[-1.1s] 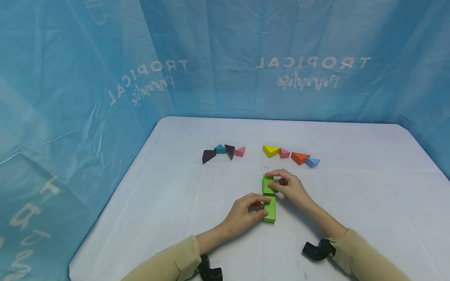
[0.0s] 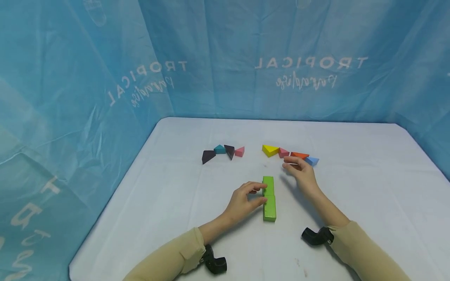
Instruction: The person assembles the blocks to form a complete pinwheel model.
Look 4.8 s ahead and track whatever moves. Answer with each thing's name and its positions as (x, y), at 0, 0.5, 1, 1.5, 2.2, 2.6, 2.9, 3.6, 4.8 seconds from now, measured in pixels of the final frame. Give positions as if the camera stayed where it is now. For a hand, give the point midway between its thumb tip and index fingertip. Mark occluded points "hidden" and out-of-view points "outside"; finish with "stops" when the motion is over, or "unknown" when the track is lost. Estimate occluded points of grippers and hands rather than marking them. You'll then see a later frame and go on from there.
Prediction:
pink triangular block: (283, 153) (283, 153) (283, 152) (283, 153) (267, 168) (266, 169) (265, 171) stops
right hand: (278, 161) (284, 152) (276, 151) (277, 150) (261, 167) (261, 164) (260, 169) (262, 171) (300, 147)

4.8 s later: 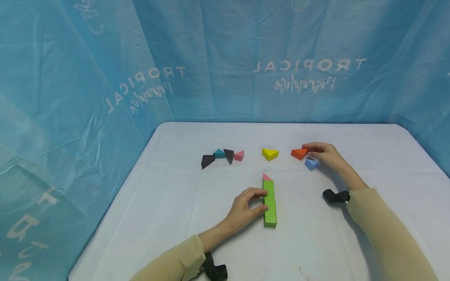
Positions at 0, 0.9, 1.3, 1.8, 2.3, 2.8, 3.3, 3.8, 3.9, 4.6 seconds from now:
orange triangular block: (300, 154) (297, 146) (280, 163) (274, 174) stops
right hand: (300, 150) (298, 144) (281, 159) (274, 170) (270, 165) (267, 169) (267, 168) (311, 143) (314, 145) (306, 157)

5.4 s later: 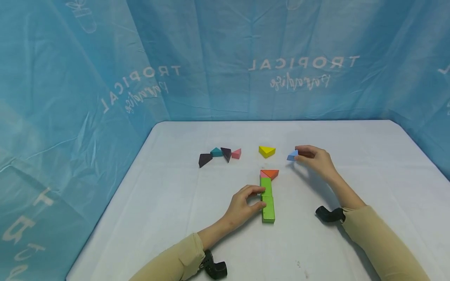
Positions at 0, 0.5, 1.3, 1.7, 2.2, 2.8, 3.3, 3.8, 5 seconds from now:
light blue triangular block: (293, 156) (268, 163) (266, 166) stops
yellow triangular block: (266, 151) (266, 151) (266, 151) (266, 151) (266, 152) (265, 151) (263, 157) (264, 159) (263, 162)
right hand: (289, 153) (264, 160) (262, 161) (262, 161) (269, 151) (264, 147) (260, 151) (261, 150) (257, 156)

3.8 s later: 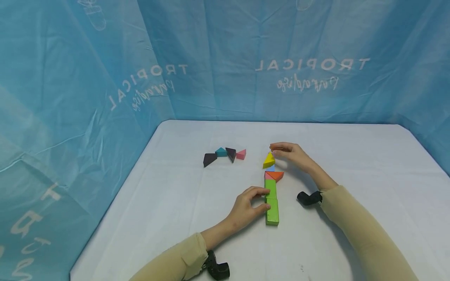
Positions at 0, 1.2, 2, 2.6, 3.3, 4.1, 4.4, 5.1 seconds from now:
left hand: (265, 198) (265, 198) (264, 198) (264, 198) (247, 154) (247, 150) (244, 149) (243, 148)
right hand: (266, 151) (262, 157) (271, 185) (266, 196) stops

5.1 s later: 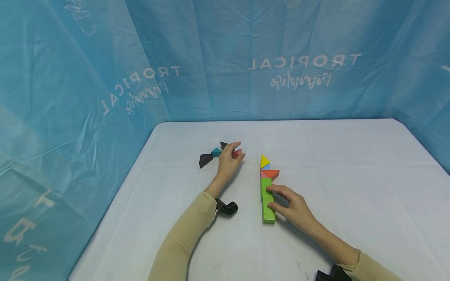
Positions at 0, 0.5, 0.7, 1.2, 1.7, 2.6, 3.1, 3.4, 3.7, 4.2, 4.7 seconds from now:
pink triangular block: (237, 154) (237, 154) (237, 154) (238, 153) (240, 154) (245, 158) (246, 159) (247, 157) (251, 157) (255, 162) (255, 163)
left hand: (238, 148) (237, 151) (237, 152) (238, 151) (238, 151) (239, 153) (242, 157) (244, 155) (247, 156) (252, 160) (250, 160)

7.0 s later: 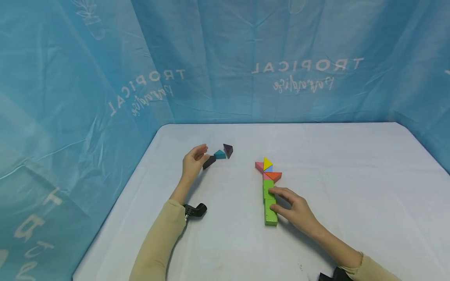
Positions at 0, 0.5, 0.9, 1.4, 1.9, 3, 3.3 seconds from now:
dark brown triangular block: (209, 162) (208, 160) (206, 156) (222, 154) (247, 164) (255, 168) (255, 168)
left hand: (203, 150) (204, 157) (203, 153) (218, 151) (245, 161) (251, 165) (251, 165)

